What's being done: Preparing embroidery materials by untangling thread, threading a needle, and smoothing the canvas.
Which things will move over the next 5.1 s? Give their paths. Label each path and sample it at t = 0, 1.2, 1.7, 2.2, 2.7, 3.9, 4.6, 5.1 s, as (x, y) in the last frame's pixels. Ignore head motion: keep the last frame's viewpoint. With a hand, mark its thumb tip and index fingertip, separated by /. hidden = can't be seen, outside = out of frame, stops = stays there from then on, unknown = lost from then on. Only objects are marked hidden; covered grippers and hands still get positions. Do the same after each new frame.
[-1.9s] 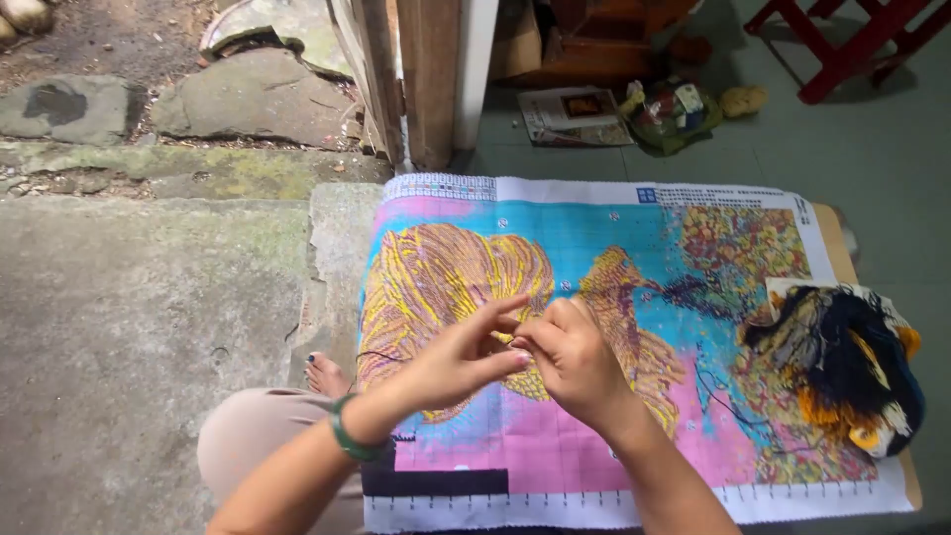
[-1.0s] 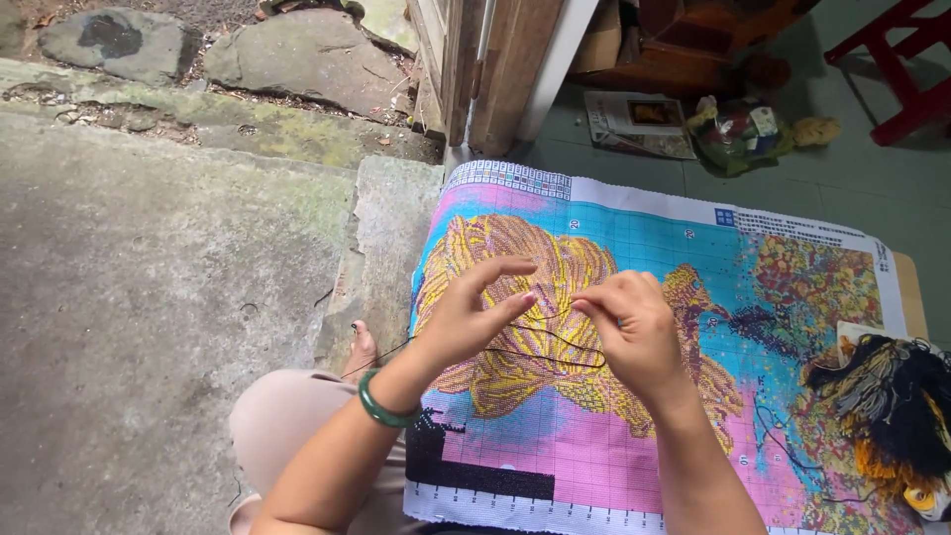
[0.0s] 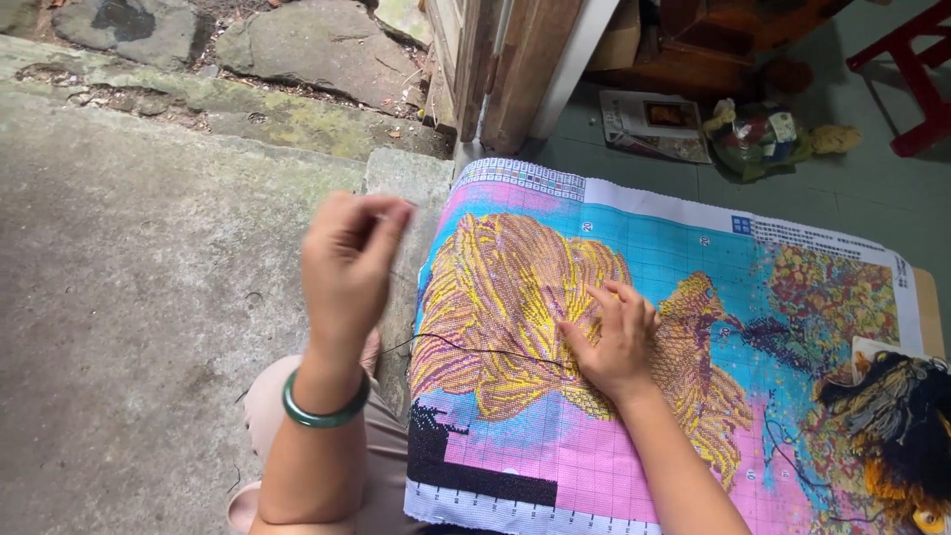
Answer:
printed goldfish cross-stitch canvas: (676, 372) (676, 372) (676, 372) (676, 372) (673, 351) stops
needle with black thread: (446, 343) (430, 330) (424, 333) (442, 338) (452, 339) (454, 342) stops
left hand: (400, 206)/(408, 207) (320, 161)/(322, 166) (355, 191)/(357, 198) (437, 234)/(465, 220) (471, 225)/(486, 216) (476, 227)/(483, 227) (473, 229)/(485, 225) (496, 237)/(501, 237)

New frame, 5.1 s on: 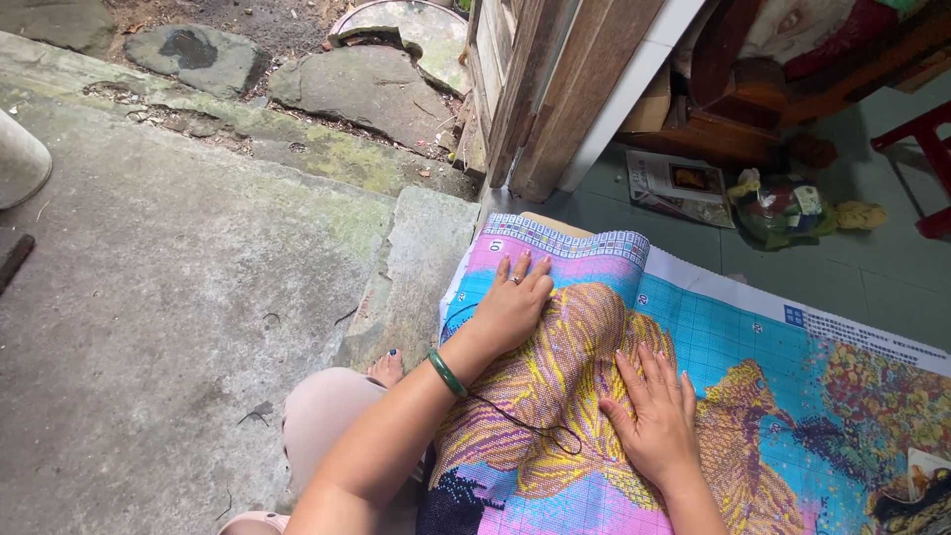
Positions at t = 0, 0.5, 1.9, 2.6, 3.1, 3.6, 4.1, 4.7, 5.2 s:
needle with black thread: (487, 401) (490, 404) (489, 405) (490, 406) (490, 405) (489, 405) (489, 405) (479, 400) (462, 390)
left hand: (536, 295)/(541, 295) (546, 296)/(543, 298) (539, 294)/(539, 296) (537, 294)/(540, 295) (539, 294)/(540, 294) (538, 294)/(541, 295) (536, 294)/(540, 292) (515, 279)/(517, 273) (459, 276)/(457, 271)

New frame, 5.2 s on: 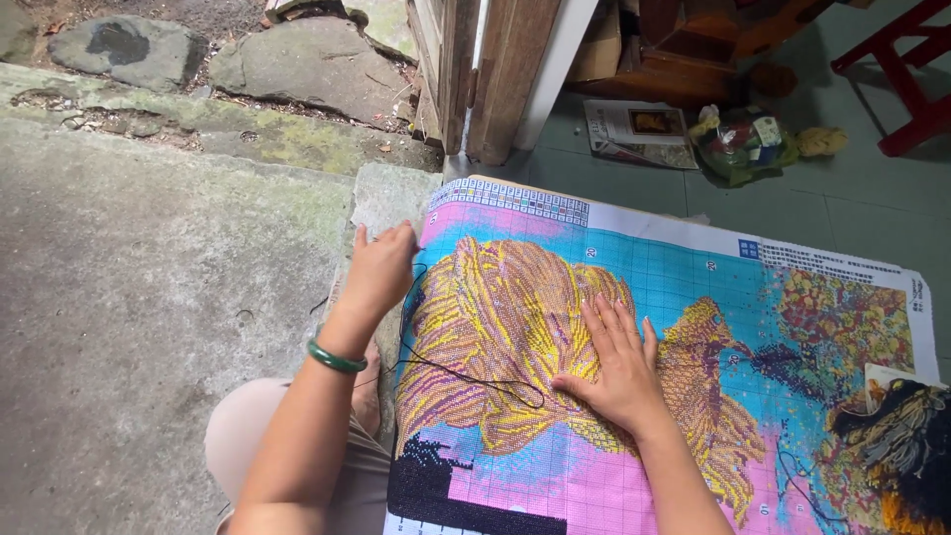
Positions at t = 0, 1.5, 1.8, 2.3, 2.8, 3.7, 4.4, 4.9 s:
left hand: (413, 251)/(412, 246) (430, 256)/(424, 260) (436, 258)/(429, 260) (437, 265)/(432, 265) (438, 268)/(434, 267) (439, 269)/(433, 268) (447, 277)/(443, 266) (442, 277)/(445, 279)

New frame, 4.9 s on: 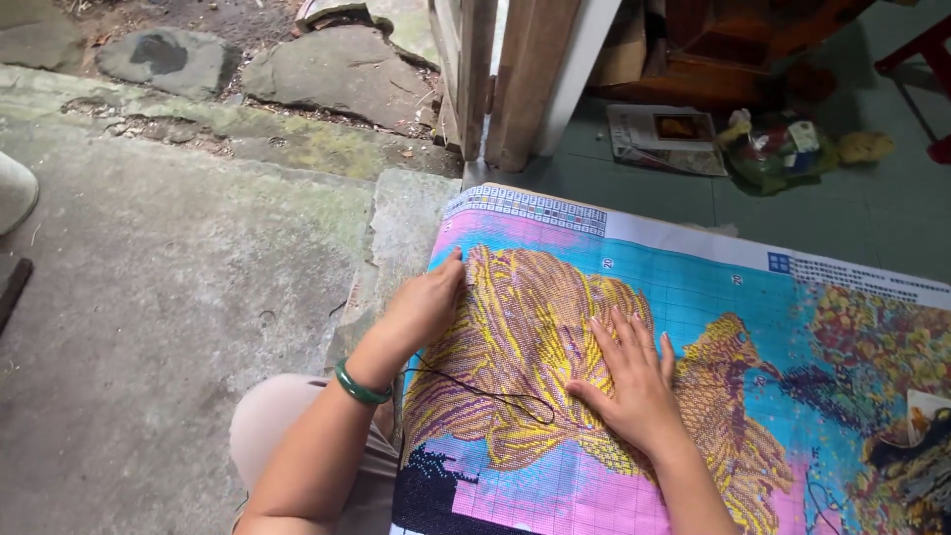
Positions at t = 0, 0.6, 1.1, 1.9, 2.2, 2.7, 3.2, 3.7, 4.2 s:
white card with embroidery floss bundle: (909, 458) (909, 458) (909, 458) outside (939, 482) (913, 488) (872, 474) (887, 480) outside
right hand: (571, 383)/(593, 321) (575, 383)/(595, 321) (573, 383)/(593, 321) outside outside outside outside outside outside

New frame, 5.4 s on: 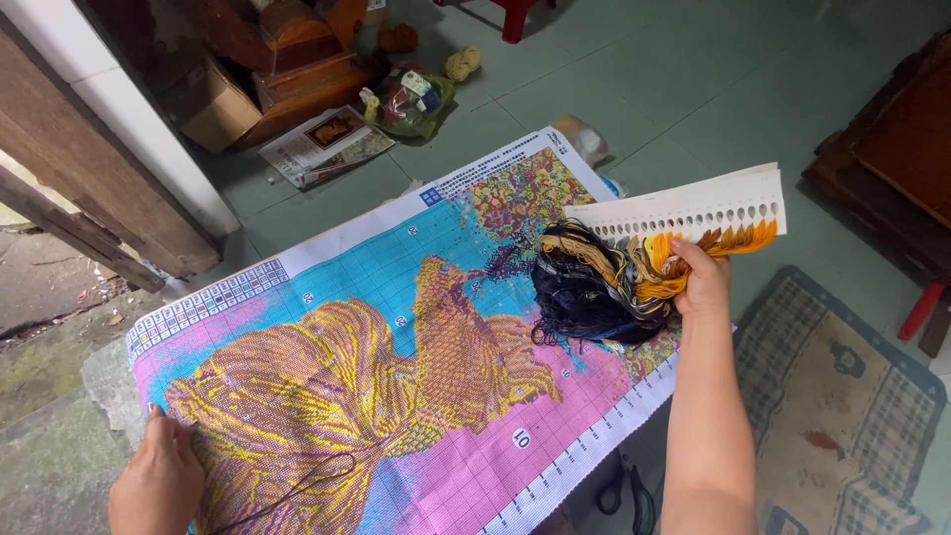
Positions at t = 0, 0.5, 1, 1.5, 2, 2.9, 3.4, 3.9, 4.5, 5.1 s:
needle with black thread: (250, 516) (250, 514) (259, 509) (259, 506) (260, 506) (259, 509) (259, 510) (253, 515) (259, 523) (241, 534)
white card with embroidery floss bundle: (639, 260) (640, 262) (643, 267) (684, 244) (680, 243) (737, 148) (639, 199) (567, 257) stops
left hand: (182, 437)/(177, 437) (183, 433)/(178, 440) (179, 433)/(177, 434) (180, 432)/(169, 415) (180, 430)/(167, 411) (183, 434)/(178, 441) (189, 434)/(183, 439) (174, 429)/(174, 429) (250, 400)/(252, 400) (213, 433)/(219, 433)
right hand: (671, 242)/(683, 235) (680, 252)/(690, 243) (690, 255)/(700, 239) (737, 235)/(747, 213) (730, 236)/(740, 205) (818, 127)/(808, 106) (684, 203)/(679, 191) (704, 294)/(721, 313) (260, 388)/(243, 383) (218, 427)/(203, 419)

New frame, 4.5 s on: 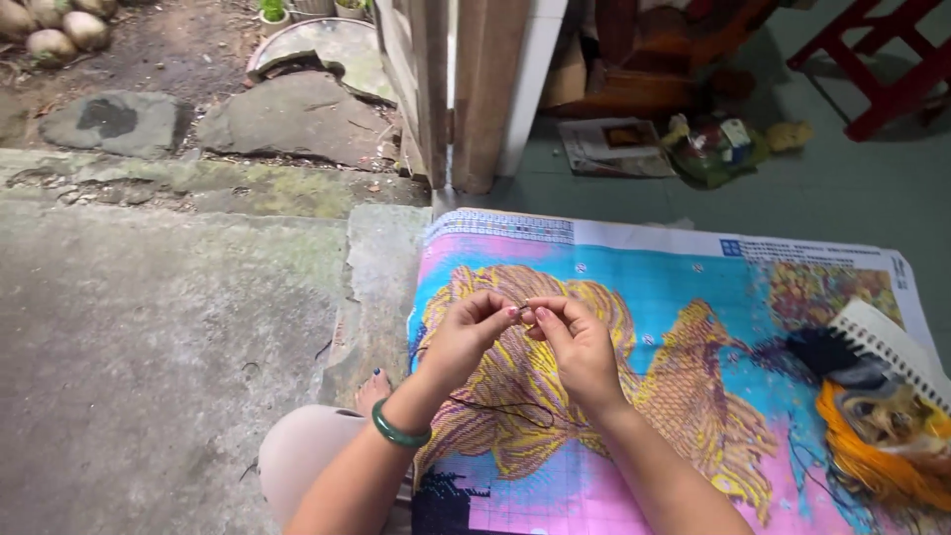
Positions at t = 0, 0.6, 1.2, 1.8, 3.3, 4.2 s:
needle with black thread: (475, 404) (464, 403) (434, 401) (424, 396) (465, 353) (487, 347)
left hand: (517, 311)/(516, 312) (485, 317)/(486, 319) (441, 316)/(445, 319) (424, 326)/(425, 326) (202, 268)/(159, 257) (474, 326)/(479, 331)
right hand: (542, 309)/(530, 297) (502, 316)/(495, 303) (453, 326)/(447, 309) (436, 325)/(430, 322) (543, 317)/(536, 319) (508, 314)/(507, 321)

